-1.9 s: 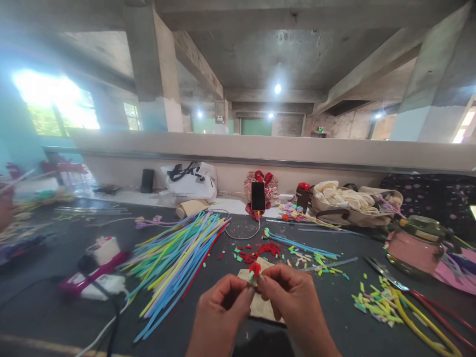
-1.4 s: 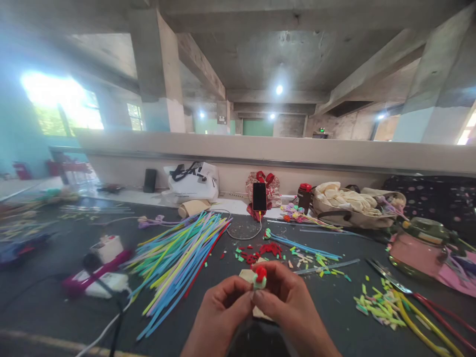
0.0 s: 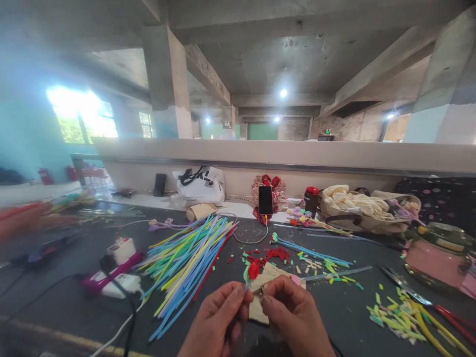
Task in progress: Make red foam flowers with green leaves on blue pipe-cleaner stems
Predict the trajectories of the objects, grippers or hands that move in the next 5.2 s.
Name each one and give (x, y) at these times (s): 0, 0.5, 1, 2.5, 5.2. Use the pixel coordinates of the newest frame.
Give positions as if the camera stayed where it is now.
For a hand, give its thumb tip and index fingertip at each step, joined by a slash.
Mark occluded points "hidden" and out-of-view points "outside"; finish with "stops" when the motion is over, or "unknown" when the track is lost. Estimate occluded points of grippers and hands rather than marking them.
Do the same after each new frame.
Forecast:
red flower on blue pipe-cleaner stem: (250, 279) (251, 285) (244, 292) (254, 295) (245, 284)
pink hot glue gun: (295, 283) (295, 283) (295, 283) (313, 254) hidden
left hand: (248, 288)/(249, 302) (252, 292)/(251, 315) (244, 299)/(242, 314) (256, 299)/(255, 315) (250, 290)/(251, 299)
right hand: (262, 297)/(267, 306) (261, 297)/(262, 295) (281, 292)/(284, 297) (316, 266)/(318, 270) unknown

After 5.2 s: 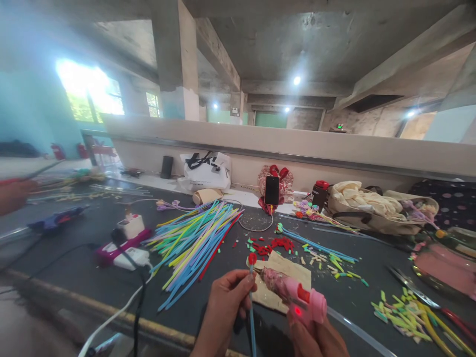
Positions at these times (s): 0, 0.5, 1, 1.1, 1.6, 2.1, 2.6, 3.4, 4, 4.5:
red flower on blue pipe-cleaner stem: (251, 269) (252, 269) (247, 266) (246, 263) (245, 264) (239, 262) (238, 263) (240, 263) (240, 265) (243, 268)
pink hot glue gun: hidden hidden (315, 289) (319, 284) (298, 280) (289, 286) stops
left hand: (256, 275)/(257, 284) (257, 277)/(257, 283) (252, 273)/(252, 282) (250, 272)/(250, 280) (248, 272)/(249, 282) (244, 270)/(244, 275) (242, 271)/(244, 279) (245, 272)/(245, 280) (244, 272)/(246, 283) (247, 276)/(247, 289)

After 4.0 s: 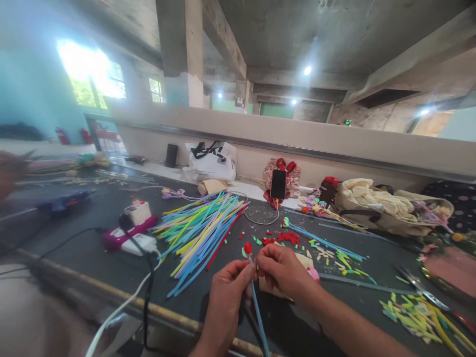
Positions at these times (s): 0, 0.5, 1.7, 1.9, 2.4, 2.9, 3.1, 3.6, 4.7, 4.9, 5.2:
red flower on blue pipe-cleaner stem: (249, 257) (253, 260) (269, 268) (269, 270) (270, 270) (271, 269) (272, 270) (270, 270) (270, 269) (270, 268) (263, 264)
small light green leaf piece: (257, 262) (259, 257) (274, 265) (272, 263) (272, 266) (274, 261) (277, 249) (272, 267) (272, 267) (272, 265) (261, 257)
left hand: (254, 264)/(255, 275) (257, 268)/(257, 281) (267, 270)/(267, 284) (268, 271)/(267, 287) (268, 272)/(266, 289) (268, 273)/(266, 288) (269, 272)/(266, 289) (269, 272)/(266, 289) (268, 272)/(264, 289) (268, 271)/(265, 286) (261, 270)/(260, 283)
right hand: (255, 260)/(261, 269) (258, 262)/(266, 276) (277, 259)/(275, 264) (275, 263)/(274, 266) (275, 266)/(273, 269) (278, 263)/(276, 266) (280, 259)/(279, 264) (277, 266)/(275, 270) (276, 263)/(275, 270) (279, 258)/(274, 266) (286, 257)/(277, 249)

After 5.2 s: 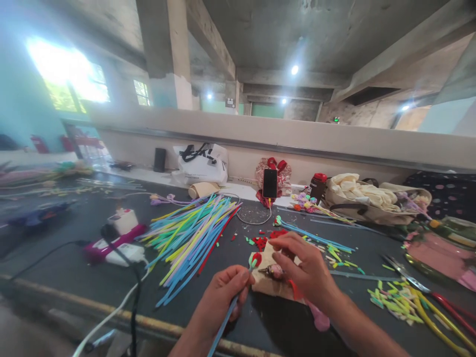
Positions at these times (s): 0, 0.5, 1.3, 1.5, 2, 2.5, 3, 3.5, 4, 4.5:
red flower on blue pipe-cleaner stem: (254, 265) (254, 279) (281, 294) (281, 293) (274, 282) (256, 273) (274, 271) (261, 263) (256, 258) (251, 265)
small light green leaf piece: (251, 258) (251, 269) (276, 286) (273, 286) (270, 276) (251, 271) (267, 263) hidden hidden hidden
left hand: (251, 271)/(252, 284) (253, 281)/(255, 303) (271, 298)/(273, 319) (270, 297)/(272, 319) (268, 290)/(268, 307) (265, 288)/(261, 301) (273, 287)/(268, 295) (268, 276)/(264, 285) (269, 276)/(266, 272) (262, 278)/(261, 284)
right hand: (276, 255)/(267, 248) (270, 303)/(262, 268) (289, 317)/(275, 294) (286, 310)/(274, 292) (281, 312)/(271, 259) (286, 287)/(281, 281) (274, 300)/(270, 265) (280, 285)/(277, 267) (257, 302)/(257, 308) (257, 299)/(261, 321)

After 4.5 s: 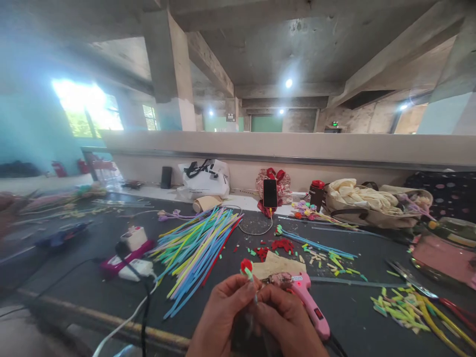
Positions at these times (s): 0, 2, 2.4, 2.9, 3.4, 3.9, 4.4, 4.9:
red flower on blue pipe-cleaner stem: (248, 274) (246, 250) (251, 254) (253, 257) (254, 257) (253, 257) stops
small pale green leaf piece: hidden hidden hidden hidden hidden (303, 241) (297, 237) (267, 265)
left hand: (258, 285)/(258, 291) (252, 260)/(251, 265) (257, 263)/(255, 270) (256, 268)/(254, 278) stops
right hand: (253, 305)/(259, 327) (314, 334)/(306, 338) (322, 259)/(318, 264) (317, 246)/(318, 249) (308, 248)/(308, 246) (303, 240)/(303, 241) (302, 241)/(298, 241) (266, 264)/(270, 266)

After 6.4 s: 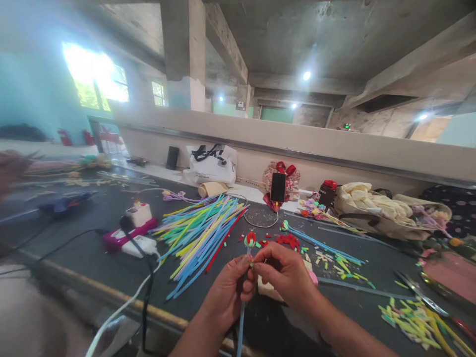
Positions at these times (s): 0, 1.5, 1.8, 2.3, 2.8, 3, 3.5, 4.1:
red flower on blue pipe-cleaner stem: (249, 247) (261, 254) stops
pink hot glue gun: (309, 278) (309, 280) (323, 267) (324, 258) (314, 268) (309, 274) (306, 280) (304, 281)
left hand: (254, 256)/(252, 268) (264, 267)/(263, 270) (267, 267)/(264, 273) (266, 265)/(262, 271) (258, 264)/(257, 272) (257, 264)/(256, 271) (255, 269)/(257, 277) (253, 269)/(257, 276)
right hand: (255, 269)/(254, 269) (323, 294)/(328, 308) (336, 281)/(342, 295) (333, 274)/(321, 268) (312, 287)/(298, 289) (308, 292)/(296, 298) (301, 301)/(294, 298) (297, 302)/(294, 296)

